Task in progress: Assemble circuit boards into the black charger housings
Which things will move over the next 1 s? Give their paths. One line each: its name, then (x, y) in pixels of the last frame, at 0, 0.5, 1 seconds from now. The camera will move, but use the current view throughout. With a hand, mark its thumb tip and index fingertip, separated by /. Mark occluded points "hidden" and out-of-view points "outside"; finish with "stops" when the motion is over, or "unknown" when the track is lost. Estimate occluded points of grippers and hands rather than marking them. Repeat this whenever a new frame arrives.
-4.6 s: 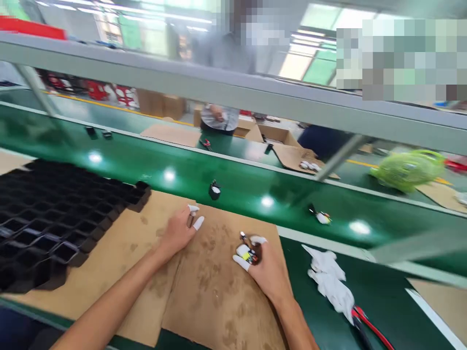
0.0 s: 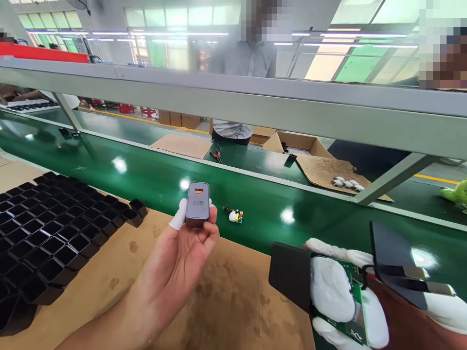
black charger with board fitted: (198, 203) (196, 202) (189, 248)
left hand: (182, 211)/(196, 196) (187, 205)/(197, 195) (189, 257)/(187, 254)

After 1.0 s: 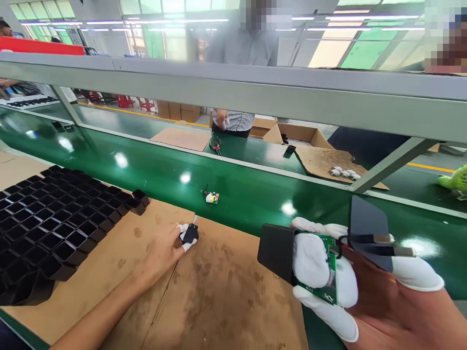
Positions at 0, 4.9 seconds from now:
black charger with board fitted: (190, 233) (144, 176)

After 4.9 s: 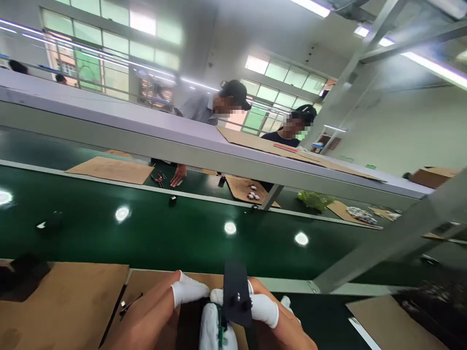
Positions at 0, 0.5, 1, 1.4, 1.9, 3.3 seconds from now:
green circuit board with plug cap: hidden outside outside (210, 347) (202, 340) outside
black charger housing: hidden (188, 322) (189, 331) (184, 328) (182, 327) (190, 322)

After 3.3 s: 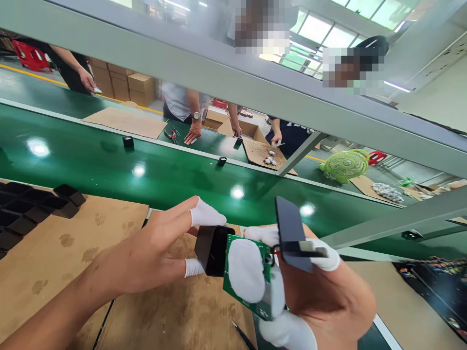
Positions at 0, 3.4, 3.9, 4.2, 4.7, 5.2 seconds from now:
green circuit board with plug cap: (252, 271) hidden (369, 303) (425, 342) hidden outside
black charger housing: (213, 250) (227, 247) (310, 284) (345, 307) outside (314, 343)
left hand: (199, 251)/(226, 230) (244, 289)/(236, 209) unknown

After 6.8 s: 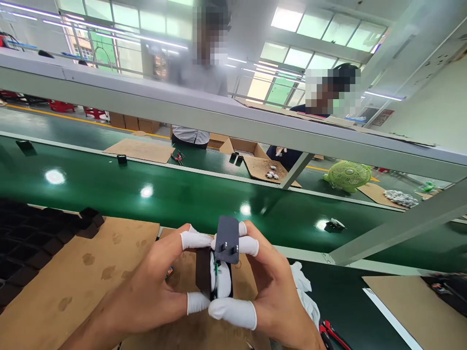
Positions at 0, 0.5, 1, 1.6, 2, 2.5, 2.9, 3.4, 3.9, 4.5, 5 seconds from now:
green circuit board with plug cap: (222, 272) (238, 285) (201, 324) (191, 329) (190, 330) (190, 329) (203, 324) (191, 327) (190, 327) stops
black charger housing: (205, 271) (194, 288) (187, 323) (183, 326) (182, 325) (183, 324) (189, 322) (183, 325) stops
left hand: (202, 291)/(215, 245) (194, 311)/(196, 265) (187, 339)/(191, 298) (186, 341)/(193, 303) (186, 340)/(193, 303) (186, 339)/(192, 304) (188, 339)/(191, 302) (185, 337)/(192, 304) (187, 341)/(192, 302) (185, 337)/(191, 304) (185, 336)/(192, 302)
right hand: (200, 325)/(210, 258) (242, 331)/(249, 245) outside/(207, 301) outside/(189, 317) outside/(187, 321) outside/(187, 317) outside/(214, 301) outside/(193, 314) outside/(190, 312) outside/(185, 313) outside/(185, 309)

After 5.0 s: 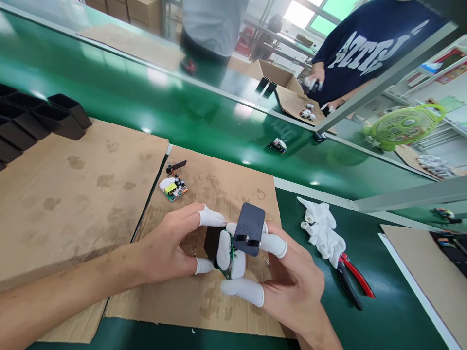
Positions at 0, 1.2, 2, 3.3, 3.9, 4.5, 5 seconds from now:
green circuit board with plug cap: (231, 253) (227, 249) (226, 246) (225, 241) (224, 245) (222, 232) (237, 235)
black charger housing: (212, 245) (212, 244) (215, 246) (212, 241) (215, 245) (221, 240) (224, 236)
left hand: (215, 258)/(227, 228) (211, 258)/(224, 229) (219, 262)/(226, 232) (212, 250)/(224, 230) (216, 254)/(228, 230) (226, 260)/(226, 228) (229, 262)/(232, 225)
right hand: (217, 279)/(233, 237) (212, 277)/(220, 239) (208, 283)/(221, 230) (211, 252)/(217, 235) (233, 229)/(224, 224) (271, 216)/(253, 214) (170, 103)/(176, 98)

